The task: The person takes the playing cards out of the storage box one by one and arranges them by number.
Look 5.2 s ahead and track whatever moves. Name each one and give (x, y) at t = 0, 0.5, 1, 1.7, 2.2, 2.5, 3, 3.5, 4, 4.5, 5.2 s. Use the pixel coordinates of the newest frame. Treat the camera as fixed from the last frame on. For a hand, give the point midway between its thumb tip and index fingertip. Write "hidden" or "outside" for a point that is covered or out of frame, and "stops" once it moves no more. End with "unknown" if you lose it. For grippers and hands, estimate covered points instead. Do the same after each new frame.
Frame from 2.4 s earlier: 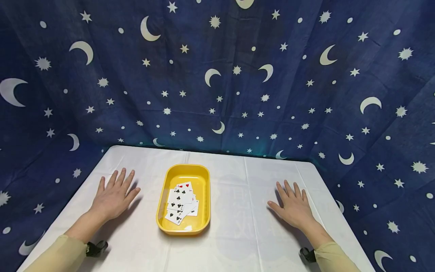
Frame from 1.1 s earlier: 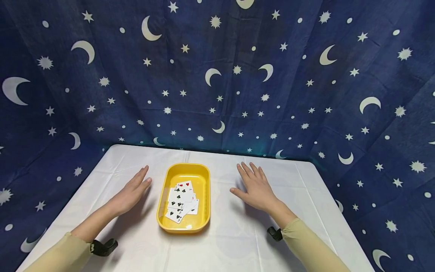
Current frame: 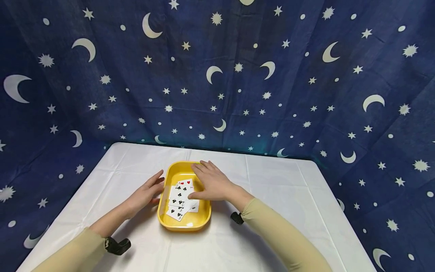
five of clubs card: (180, 195) (180, 195) (180, 195) (179, 195) (180, 192) (185, 186) (206, 176) (232, 176) (241, 189) stops
right hand: (191, 181) (182, 193) (182, 199) (182, 200) (183, 195) (188, 190) (208, 179) (235, 178) (245, 190) stops

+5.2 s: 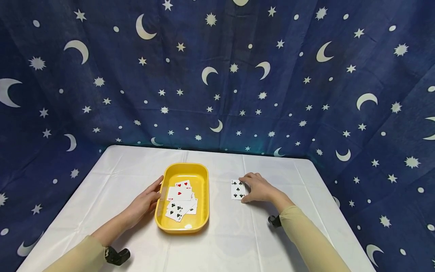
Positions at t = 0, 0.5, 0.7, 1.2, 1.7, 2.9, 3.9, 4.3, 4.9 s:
right hand: (241, 191) (241, 191) (241, 190) (240, 184) (230, 178) (185, 182) (187, 204) (184, 206) (184, 206)

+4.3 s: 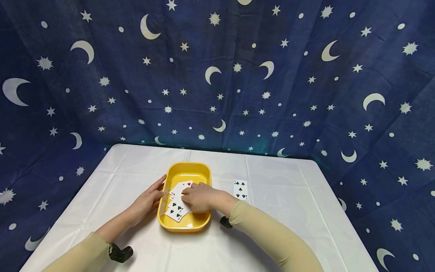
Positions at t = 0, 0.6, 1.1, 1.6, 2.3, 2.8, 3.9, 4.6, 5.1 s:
ace of hearts card: (183, 194) (182, 194) (183, 195) (182, 195) (182, 194) (192, 185) (236, 183) (244, 206) (243, 212)
right hand: (186, 205) (186, 205) (186, 196) (185, 197) (186, 197) (196, 188) (240, 185) (248, 208) (247, 215)

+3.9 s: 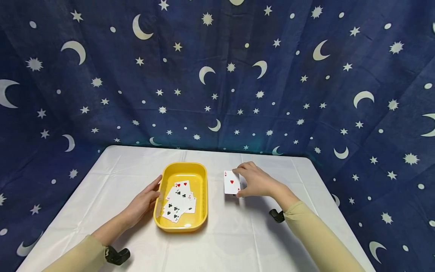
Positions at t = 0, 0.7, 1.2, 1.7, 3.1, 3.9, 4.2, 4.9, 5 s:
ace of hearts card: (232, 182) (239, 204) (239, 210) stops
right hand: (236, 184) (244, 206) (243, 213) (243, 214) (243, 202) (203, 191) (192, 193) (180, 205) (180, 205)

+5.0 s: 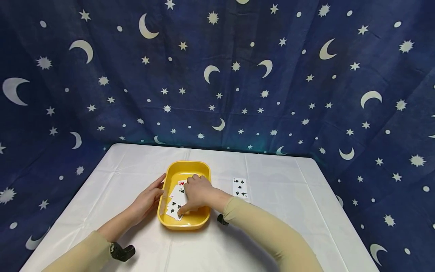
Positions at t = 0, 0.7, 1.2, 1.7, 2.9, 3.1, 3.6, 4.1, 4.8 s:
four of clubs card: (183, 200) (182, 199) (182, 199) (184, 193) (235, 204) (241, 213) (246, 234) (246, 243) (246, 243)
right hand: (184, 203) (185, 203) (184, 205) (185, 195) (239, 206) (244, 215) (250, 236) (251, 244) (250, 245)

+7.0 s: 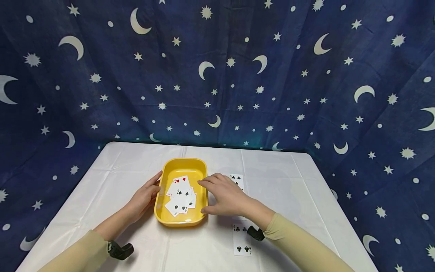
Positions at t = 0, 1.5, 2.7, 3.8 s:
four of spades card: (182, 200) (181, 200) (180, 198) (214, 182)
right hand: (200, 197) (183, 205) (183, 202) (217, 184)

